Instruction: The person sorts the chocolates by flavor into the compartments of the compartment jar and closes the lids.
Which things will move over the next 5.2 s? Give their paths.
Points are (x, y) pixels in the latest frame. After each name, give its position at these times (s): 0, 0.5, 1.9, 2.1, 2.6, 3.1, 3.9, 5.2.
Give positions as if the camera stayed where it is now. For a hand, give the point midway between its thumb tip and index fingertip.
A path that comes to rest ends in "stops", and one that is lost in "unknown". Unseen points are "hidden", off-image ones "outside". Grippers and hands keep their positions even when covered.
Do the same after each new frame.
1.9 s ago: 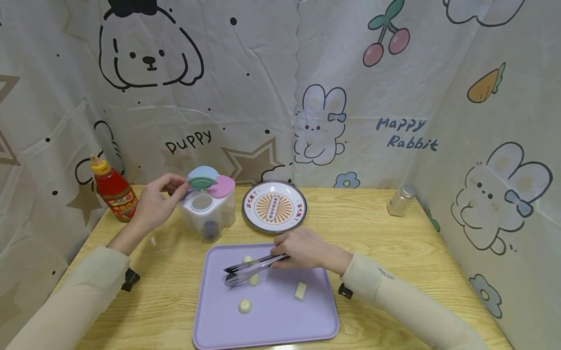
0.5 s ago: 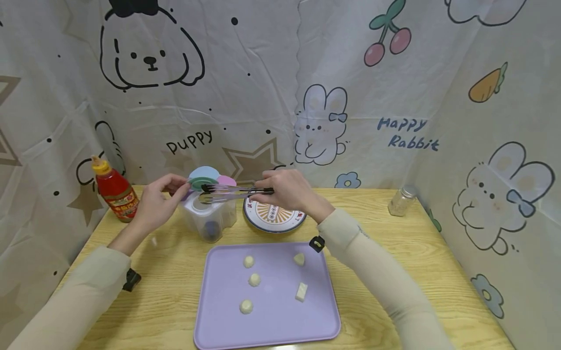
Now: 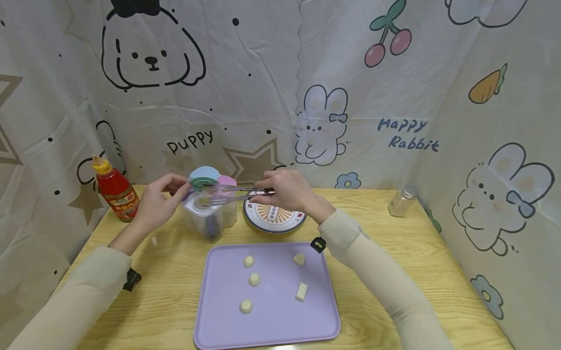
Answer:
metal tongs: (236, 193) (267, 200) (350, 219) (351, 220) (350, 224) (356, 231) stops
left hand: (192, 184) (192, 184) (193, 185) (193, 184) (192, 185) (192, 187) (192, 197) (196, 211)
right hand: (254, 196) (284, 205) (354, 223) (354, 225) (353, 232) (327, 212) (227, 198) (210, 211)

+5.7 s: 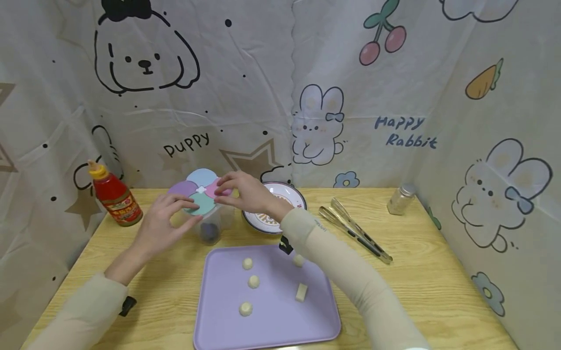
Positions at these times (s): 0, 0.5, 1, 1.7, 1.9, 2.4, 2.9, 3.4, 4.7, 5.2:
metal tongs: (355, 230) (355, 230) (355, 230) (355, 230) (355, 230) (355, 230) (355, 230) (355, 230) (345, 223) (349, 224)
left hand: (200, 213) (202, 211) (188, 207) (189, 203) (190, 207) (191, 207) (189, 202) (192, 189) stops
right hand: (217, 198) (218, 192) (219, 204) (212, 210) (208, 209) (209, 208) (209, 200) (213, 186) (342, 222) (350, 229)

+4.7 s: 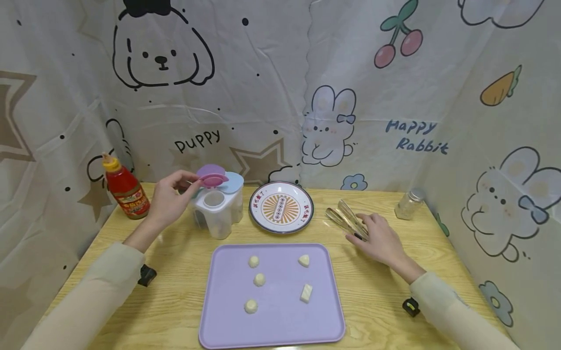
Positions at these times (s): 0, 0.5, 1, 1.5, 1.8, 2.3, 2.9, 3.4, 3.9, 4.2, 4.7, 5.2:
metal tongs: (353, 226) (356, 226) (358, 230) (341, 261) (335, 263) (329, 267) (317, 250) (273, 207) (245, 194) (243, 195) (290, 220) (335, 267)
heart-shaped white chocolate: (304, 261) (304, 261) (304, 261) (304, 261) (304, 261) (302, 260) (288, 242) (244, 203) (216, 192) hidden hidden hidden
right hand: (349, 224) (357, 232) (362, 236) (352, 265) (345, 269) (339, 272) (327, 255) (287, 213) (261, 199) (260, 201) (305, 225) (345, 272)

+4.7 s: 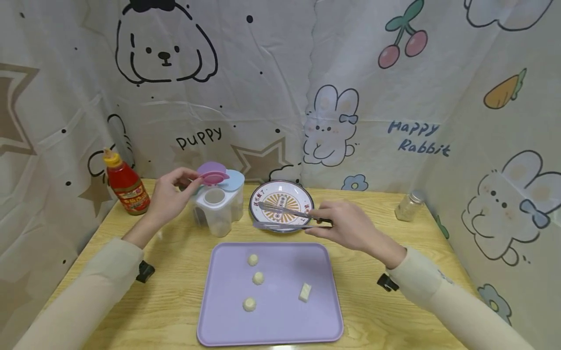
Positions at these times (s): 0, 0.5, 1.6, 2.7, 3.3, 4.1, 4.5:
metal tongs: (291, 219) (335, 267) (333, 293) (260, 202) (246, 192) (285, 233) (293, 261)
rectangular white chocolate: (305, 292) (305, 292) (302, 288) (229, 198) (216, 189) hidden hidden
right hand: (306, 224) (345, 272) (346, 296) (277, 207) (261, 197) (299, 236) (306, 262)

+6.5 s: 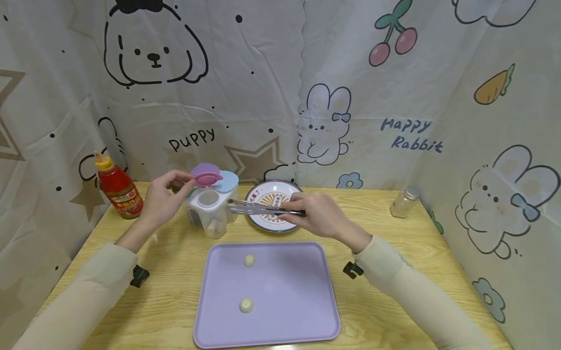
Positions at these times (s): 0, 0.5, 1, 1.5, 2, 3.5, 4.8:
metal tongs: (265, 209) (236, 194) (236, 196) (259, 205) (278, 232) (277, 256) (236, 194)
round white chocolate: (234, 206) (206, 192) hidden hidden hidden hidden hidden
right hand: (279, 214) (253, 199) (252, 200) (275, 209) (291, 235) (290, 256) (253, 198)

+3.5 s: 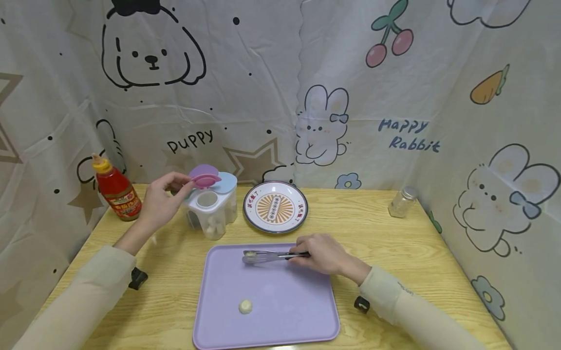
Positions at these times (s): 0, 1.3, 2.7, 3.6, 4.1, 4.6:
metal tongs: (276, 257) (235, 195) (283, 264) (276, 298) (277, 291) (266, 238)
round swirled white chocolate: (245, 306) (245, 306) (245, 306) (245, 305) (246, 297) (234, 239)
right hand: (289, 257) (251, 199) (299, 265) (290, 295) (291, 288) (281, 240)

